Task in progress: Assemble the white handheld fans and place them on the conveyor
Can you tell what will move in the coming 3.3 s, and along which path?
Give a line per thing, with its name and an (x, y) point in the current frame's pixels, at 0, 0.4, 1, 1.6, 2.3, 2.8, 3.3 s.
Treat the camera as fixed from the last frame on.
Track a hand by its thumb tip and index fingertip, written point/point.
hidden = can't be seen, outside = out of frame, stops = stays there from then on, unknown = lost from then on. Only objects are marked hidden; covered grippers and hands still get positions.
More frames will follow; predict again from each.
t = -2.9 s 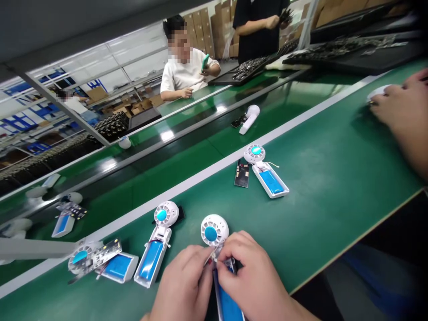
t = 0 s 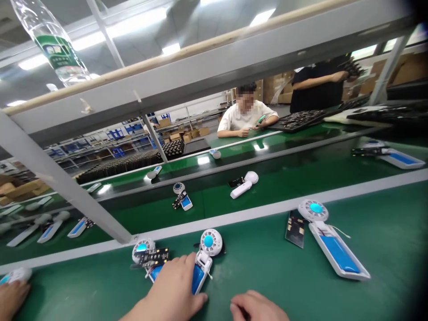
white handheld fan with blue battery: (203, 262) (231, 285) (237, 292) (251, 294) (259, 300) (262, 298) (265, 298)
left hand: (199, 296)/(197, 261) outside/(226, 295) (219, 274)/(227, 275) outside/(231, 286) (237, 313)/(253, 298) (234, 308)/(248, 297) (236, 308)/(247, 300)

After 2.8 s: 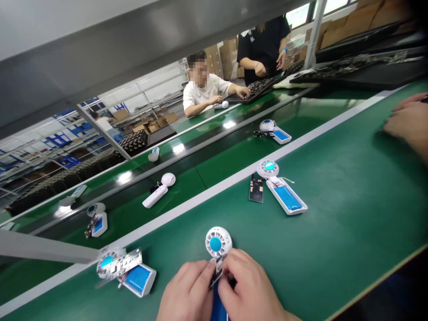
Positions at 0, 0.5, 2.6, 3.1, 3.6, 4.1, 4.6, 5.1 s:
white handheld fan with blue battery: (219, 269) (222, 267) hidden (177, 175) stops
white handheld fan with blue battery: (276, 132) (276, 132) (86, 225) (203, 259) (203, 261) (197, 268) (209, 269) (209, 266)
left hand: (207, 281)/(219, 265) (209, 280)/(218, 268) (111, 220)/(109, 219) (203, 267)/(208, 249) (190, 241)/(195, 222) (200, 259)/(206, 259) (209, 270)/(216, 263) (209, 274)/(219, 267)

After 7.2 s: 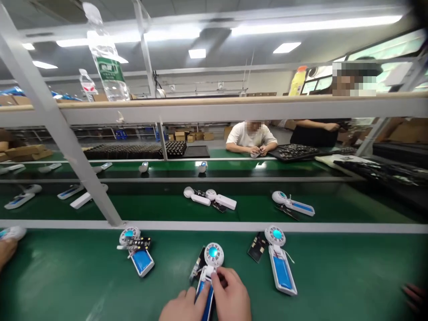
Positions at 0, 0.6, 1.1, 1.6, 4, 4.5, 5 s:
white handheld fan with blue battery: (208, 278) (211, 264) (211, 263) (217, 276) (125, 194) stops
white handheld fan with blue battery: (197, 196) (197, 196) (197, 196) (197, 196) (182, 212) (196, 262) (188, 259)
left hand: (202, 319)/(207, 289) (198, 262)/(202, 269) (207, 276)/(205, 264) (206, 282)/(218, 276) (180, 229)/(179, 226) outside (190, 291)/(193, 269)
right hand: (215, 271)/(213, 273) (218, 274)/(215, 280) (216, 279)/(211, 283) (214, 284)/(212, 292) unknown

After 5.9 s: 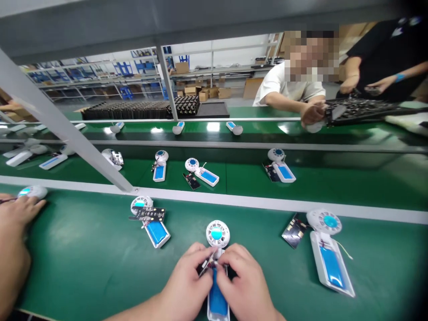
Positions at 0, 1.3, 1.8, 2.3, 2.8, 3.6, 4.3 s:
white handheld fan with blue battery: (217, 266) (225, 268) (193, 166) stops
white handheld fan with blue battery: (202, 171) (202, 171) (155, 170) (193, 210) (230, 258) (230, 262) (239, 266)
left hand: (213, 266)/(223, 256) (214, 258)/(226, 260) (179, 172)/(176, 167) (196, 238)/(196, 241) (225, 285)/(219, 288) (213, 259)/(223, 250) (220, 257)/(232, 251)
right hand: (222, 263)/(218, 271) (221, 261)/(218, 260) unknown

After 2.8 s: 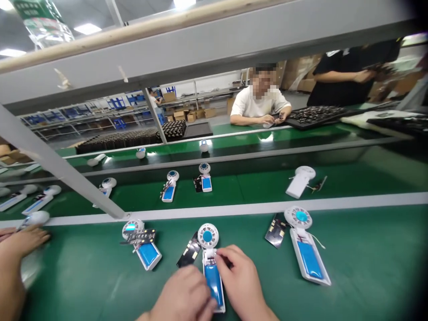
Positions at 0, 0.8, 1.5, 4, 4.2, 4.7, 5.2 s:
white handheld fan with blue battery: (211, 264) (214, 266) (223, 266) (158, 186) stops
white handheld fan with blue battery: (300, 181) (300, 181) (300, 181) (218, 213) (220, 251) (211, 259) (214, 257)
left hand: (212, 295)/(208, 300) (201, 272)/(210, 261) (207, 268)/(217, 260) (211, 217)/(217, 213) (210, 256)/(218, 247) (191, 257)/(211, 237) (206, 255)/(211, 257)
right hand: (219, 254)/(214, 257) (214, 264)/(209, 274) (220, 268)/(218, 280) (244, 238)/(248, 222) (236, 239)/(245, 223) (222, 266)/(214, 243) (226, 250)/(216, 252)

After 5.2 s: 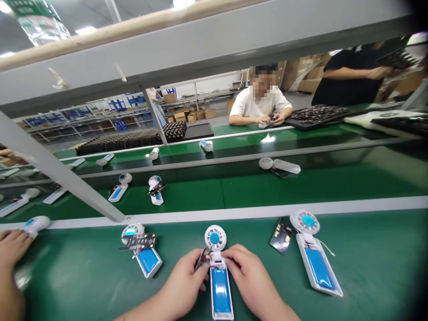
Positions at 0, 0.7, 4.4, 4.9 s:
white handheld fan with blue battery: (218, 269) (220, 280) (261, 172) (261, 172)
white handheld fan with blue battery: (280, 166) (280, 166) hidden (218, 222)
left hand: (208, 262)/(213, 264) (214, 271)/(225, 267) unknown
right hand: (229, 257)/(219, 259) (225, 272)/(221, 279) unknown

